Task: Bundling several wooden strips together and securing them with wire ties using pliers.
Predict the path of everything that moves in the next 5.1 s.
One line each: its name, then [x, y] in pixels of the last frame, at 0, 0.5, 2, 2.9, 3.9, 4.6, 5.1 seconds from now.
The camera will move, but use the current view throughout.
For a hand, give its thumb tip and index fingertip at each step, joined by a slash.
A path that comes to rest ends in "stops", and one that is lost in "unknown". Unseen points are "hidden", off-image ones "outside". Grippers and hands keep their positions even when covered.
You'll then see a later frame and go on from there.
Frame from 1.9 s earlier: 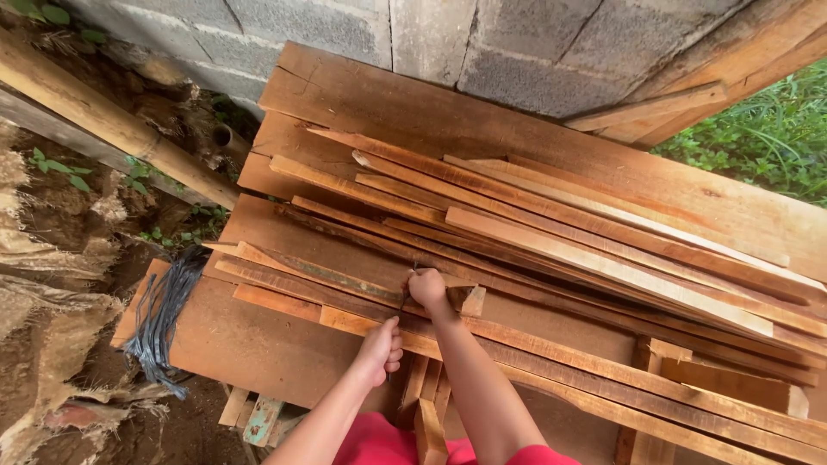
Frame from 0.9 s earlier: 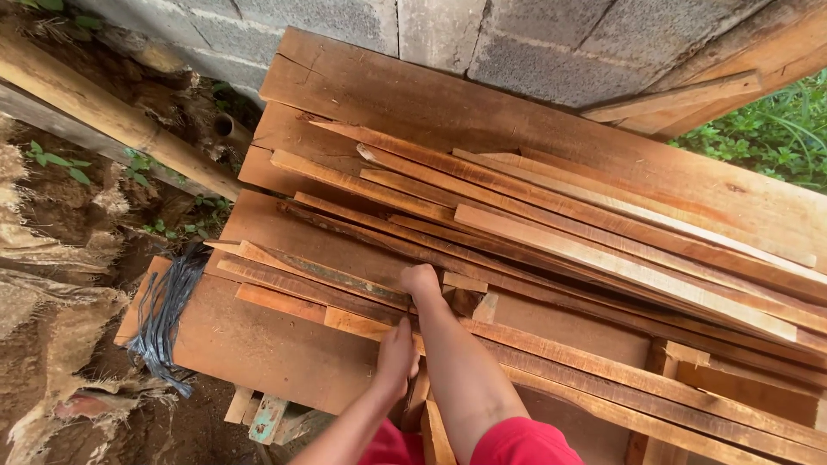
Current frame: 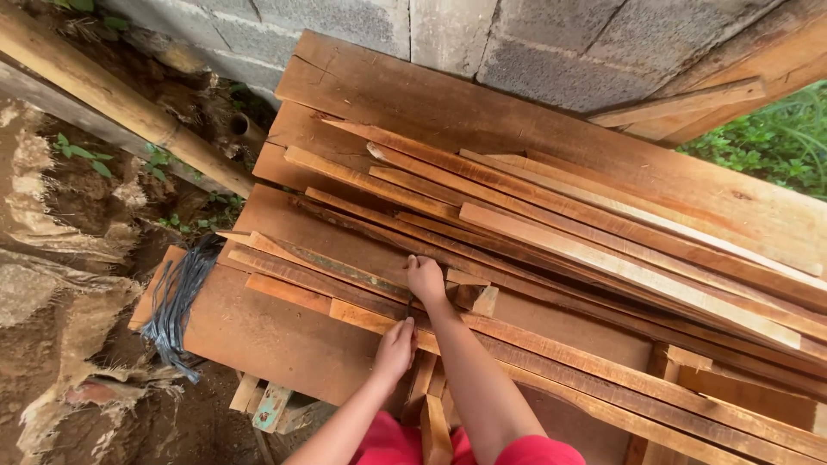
black tie strip: [410, 307] [409, 298] [416, 299] [412, 290] [411, 282] [411, 288] [413, 295]
left hand: [409, 320]/[416, 339] [398, 316]/[397, 347] [404, 301]/[406, 306] [408, 300]/[410, 313] [407, 283]/[409, 281] [405, 287]/[407, 287] [407, 291]/[408, 291]
right hand: [412, 258]/[407, 272] [419, 274]/[412, 285] [414, 270]/[413, 276] [411, 274]/[411, 276] [411, 280]/[408, 289] [418, 283]/[422, 274] [420, 292]/[419, 293]

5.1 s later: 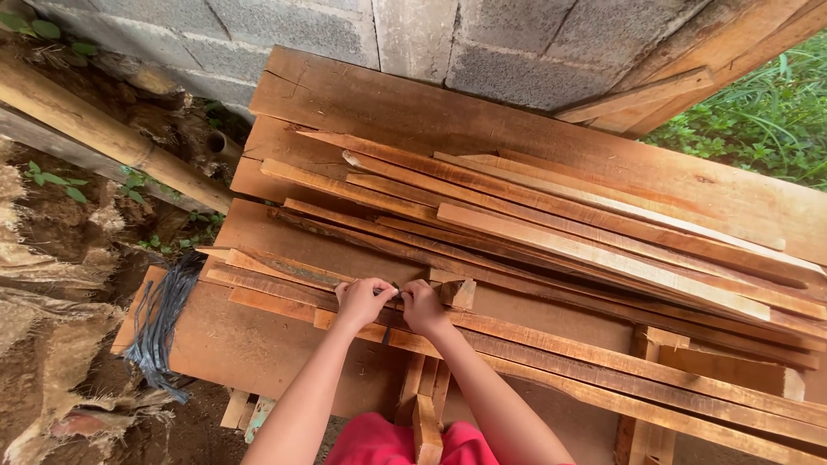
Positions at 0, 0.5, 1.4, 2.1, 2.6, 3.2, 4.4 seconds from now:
left hand: [391, 293]/[391, 293] [389, 291]/[390, 295] [392, 262]/[388, 265] [402, 288]/[400, 292] [401, 288]/[401, 294] [388, 322]/[395, 299] [392, 343]/[390, 315]
right hand: [404, 294]/[403, 294] [401, 294]/[404, 294] [405, 307]/[411, 319] [405, 259]/[397, 272] [401, 252]/[393, 262] [401, 315]/[402, 299] [397, 343]/[404, 295]

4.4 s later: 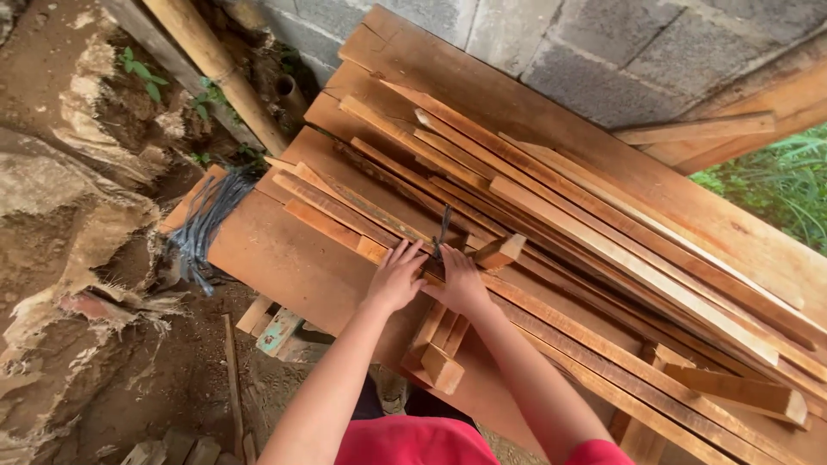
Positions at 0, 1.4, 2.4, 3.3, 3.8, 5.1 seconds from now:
black tie strip: hidden hidden [462, 290] [608, 402] [615, 400] [536, 429]
bundle of wooden strips: [530, 325] [531, 324] [531, 324] [535, 340] [539, 341] [548, 347]
left hand: [422, 283]/[427, 258] [207, 225]/[213, 215] [402, 257]/[404, 255] [553, 378]/[588, 329] [557, 378]/[590, 329] [599, 338]/[571, 328]
right hand: [426, 287]/[441, 246] [240, 210]/[242, 217] [456, 268]/[455, 264] [628, 356]/[631, 361] [641, 357]/[636, 358] [549, 378]/[547, 383]

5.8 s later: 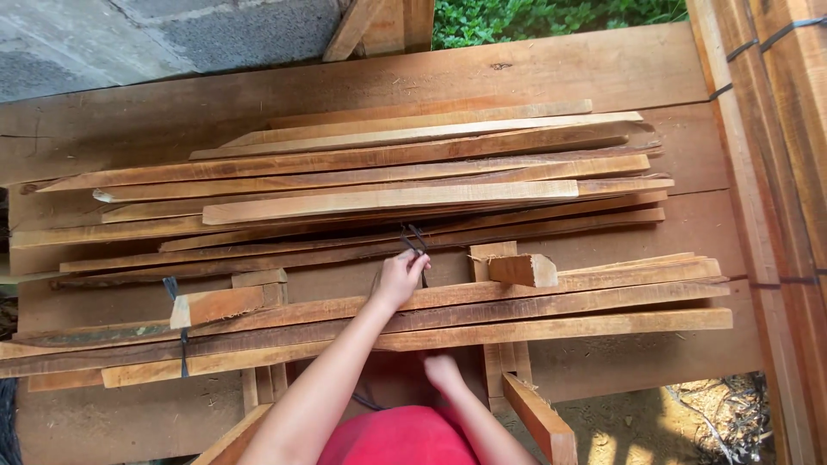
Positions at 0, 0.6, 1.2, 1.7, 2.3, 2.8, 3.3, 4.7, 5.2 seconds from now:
black tie strip: [421, 269] [432, 319] [429, 284] [423, 280] [428, 270] [441, 272] [428, 269] [428, 271] [422, 265]
left hand: [425, 257]/[427, 267] [417, 281]/[411, 284] [422, 262]/[422, 269] [421, 255]/[421, 265] [413, 275]/[420, 265] [427, 281]/[431, 280] [421, 262]/[422, 273] [419, 259]/[422, 256] [408, 266]/[417, 247]
right hand: [426, 361]/[429, 370] [430, 303]/[426, 317] [453, 226]/[420, 245] [415, 289]/[420, 283] [422, 276]/[421, 281] [437, 282]/[428, 286] [428, 275]/[420, 273] [423, 270]/[424, 265] [421, 267]/[419, 264]

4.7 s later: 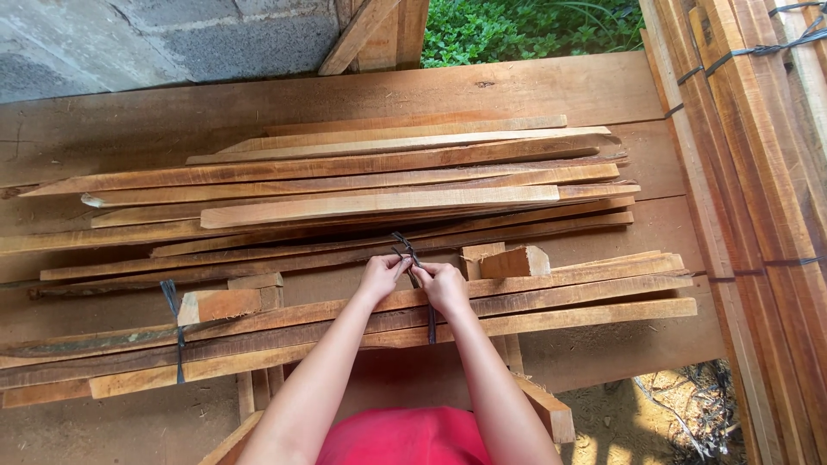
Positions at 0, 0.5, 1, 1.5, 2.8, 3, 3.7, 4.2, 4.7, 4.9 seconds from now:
black tie strip: [419, 273] [413, 267] [417, 273] [444, 298] [414, 279] [414, 277] stops
left hand: [409, 262]/[412, 259] [399, 269]/[407, 251] [414, 280]/[416, 279] [414, 274]/[411, 281] [416, 272]/[416, 280] [411, 269]/[413, 276] [429, 273]/[429, 276] [421, 264]/[417, 281] [347, 213]/[365, 214] [368, 219]/[347, 225]
right hand: [415, 271]/[416, 266] [413, 269]/[410, 266] [419, 267]/[414, 265] [449, 302]/[427, 309] [416, 287]/[421, 286] [419, 287]/[422, 289] [425, 279]/[422, 290] stops

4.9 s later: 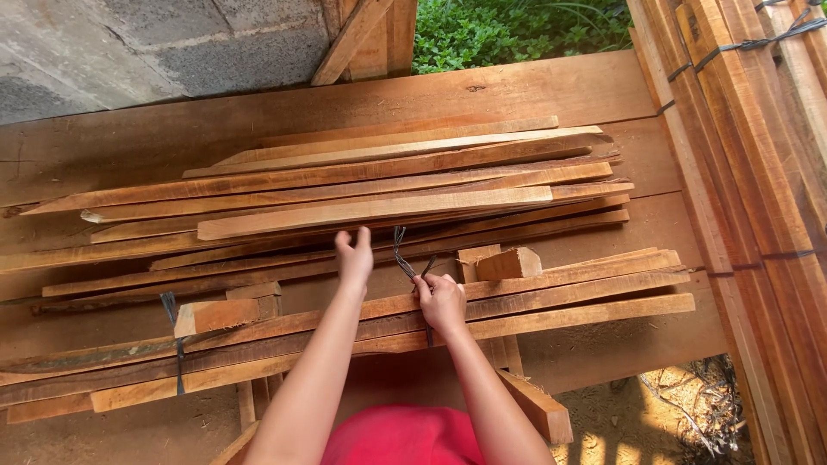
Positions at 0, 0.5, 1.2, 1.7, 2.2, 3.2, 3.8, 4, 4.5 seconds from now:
left hand: [365, 226]/[345, 232] [412, 274]/[415, 279] [417, 281]/[417, 274] [419, 288]/[418, 280] [416, 278]/[415, 273] [410, 272]/[410, 271] [411, 271]/[410, 270] [409, 266]/[411, 267] [428, 281]/[429, 279]
right hand: [418, 280]/[420, 295] [419, 276]/[418, 289] [413, 285]/[423, 283] [427, 291]/[426, 290] [422, 297]/[420, 297] [422, 287]/[416, 283] [426, 285]/[424, 287] [430, 284]/[427, 283] [433, 281]/[427, 282]

